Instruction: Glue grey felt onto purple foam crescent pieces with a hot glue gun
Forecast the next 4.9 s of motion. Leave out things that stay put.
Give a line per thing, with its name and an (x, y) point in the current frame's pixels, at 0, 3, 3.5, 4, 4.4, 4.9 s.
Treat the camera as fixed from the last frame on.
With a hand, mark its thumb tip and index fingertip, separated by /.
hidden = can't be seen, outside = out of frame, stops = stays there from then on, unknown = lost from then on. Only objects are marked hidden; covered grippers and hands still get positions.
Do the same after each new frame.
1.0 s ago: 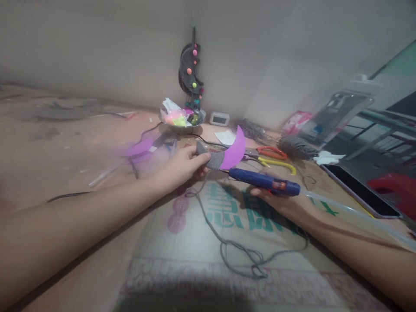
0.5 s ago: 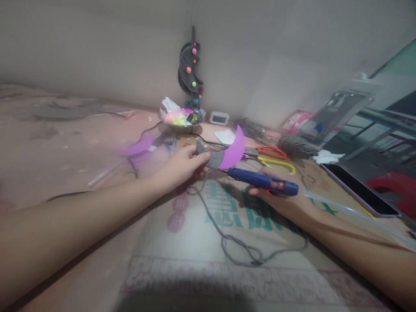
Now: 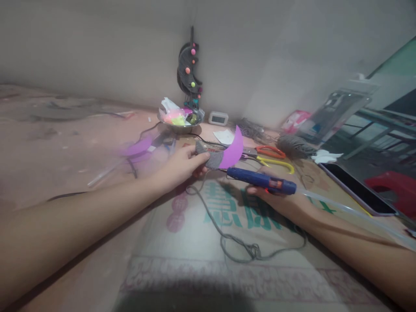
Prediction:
purple crescent partly wrapped in grey yarn: (228, 158) (227, 167) (229, 166) (229, 156) stops

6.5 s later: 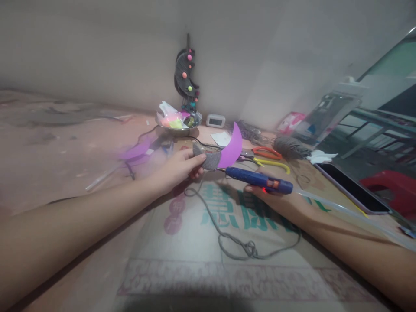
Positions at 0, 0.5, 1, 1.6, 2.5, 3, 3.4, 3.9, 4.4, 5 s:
purple crescent partly wrapped in grey yarn: (225, 157) (225, 158) (225, 158) (227, 164) (227, 161) (224, 151) (217, 141) (227, 126) (223, 129) (238, 144)
grey yarn strand: (239, 244) (239, 244) (239, 244) (239, 244) (239, 244) (239, 244) (239, 244) (239, 244) (249, 238) (251, 240)
left hand: (206, 159)/(202, 165) (208, 159)/(203, 165) (208, 159)/(202, 167) (214, 160)/(206, 166) (213, 159)/(206, 165) (210, 154)/(202, 162) (205, 147)/(199, 156) (208, 136)/(204, 146) (205, 138)/(199, 151) (221, 157)/(211, 167)
right hand: (245, 184)/(254, 187) (245, 182)/(260, 187) (247, 179)/(256, 183) (297, 124)/(286, 146) (235, 136)/(240, 137) (249, 145)/(249, 148) (245, 156)/(244, 151) (218, 172)/(209, 161) (216, 200)/(221, 200) (222, 172)/(211, 180)

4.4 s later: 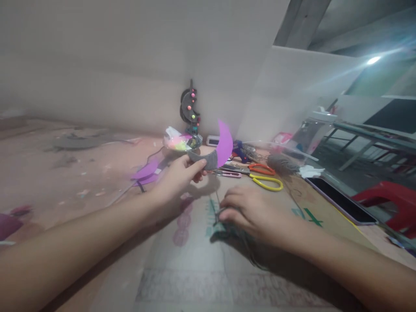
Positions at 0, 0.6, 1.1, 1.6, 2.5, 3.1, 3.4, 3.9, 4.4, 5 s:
purple crescent partly wrapped in grey yarn: (221, 153) (234, 166) (224, 160) (235, 198) (232, 212) (227, 199) (236, 182) (235, 184) (240, 188) (240, 193)
grey yarn strand: (247, 247) (248, 248) (248, 249) (256, 237) (271, 236) (281, 235) (290, 235) (290, 235) (290, 235) (287, 240)
left hand: (207, 161)/(202, 171) (220, 176)/(213, 185) (217, 168)/(211, 173) (223, 189)/(220, 179) (215, 193)/(224, 181) (220, 175)/(222, 164) (226, 191)/(231, 167) (221, 185)/(230, 177) (221, 185)/(224, 178) (223, 189)/(227, 182)
right hand: (218, 213)/(222, 214) (222, 189)/(213, 196) (223, 190)/(216, 202) (238, 193)/(239, 199) unknown

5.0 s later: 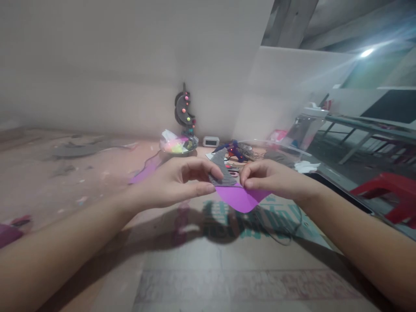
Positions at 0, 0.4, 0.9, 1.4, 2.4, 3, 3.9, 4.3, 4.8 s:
purple crescent partly wrapped in grey yarn: (233, 191) (233, 196) (235, 201) (235, 204) (235, 200) (230, 205) stops
left hand: (215, 188)/(219, 181) (217, 192)/(218, 189) (215, 195)/(221, 193) (215, 202)/(222, 196) (216, 197)/(225, 186) (213, 201)/(219, 194) stops
right hand: (241, 186)/(246, 189) (238, 186)/(241, 190) (235, 187)/(239, 191) (237, 187)/(234, 195) (233, 192)/(238, 196) (228, 199)/(234, 201) stops

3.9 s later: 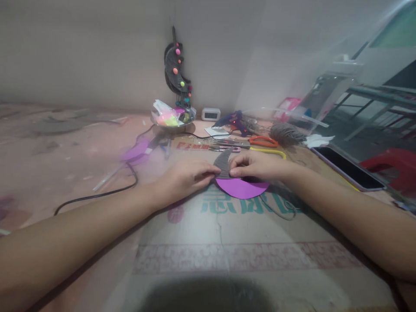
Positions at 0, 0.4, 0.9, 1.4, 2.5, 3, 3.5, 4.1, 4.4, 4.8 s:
left hand: (212, 177)/(219, 173) (213, 179)/(219, 174) (212, 176)/(219, 172) (213, 173)/(219, 159) (215, 176)/(217, 169) (215, 176)/(217, 170) (214, 175)/(221, 166) (212, 176)/(223, 172) stops
right hand: (230, 176)/(236, 179) (230, 176)/(235, 179) (229, 177)/(236, 179) (226, 172)/(237, 175) (228, 175)/(234, 179) (220, 179)/(229, 178) (223, 177)/(236, 178) (227, 181)/(240, 181) stops

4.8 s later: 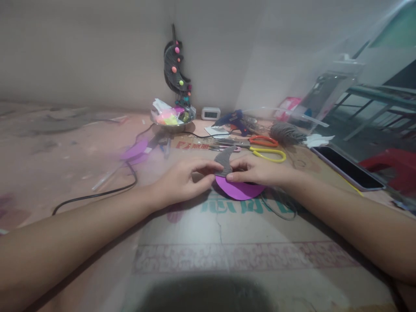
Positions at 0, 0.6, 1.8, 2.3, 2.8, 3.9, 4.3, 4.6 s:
right hand: (226, 181)/(238, 181) (226, 182)/(235, 182) (227, 182)/(233, 184) (227, 182)/(237, 184) (224, 179)/(238, 181) (224, 180)/(228, 181) (222, 180)/(230, 180) (223, 175)/(231, 177)

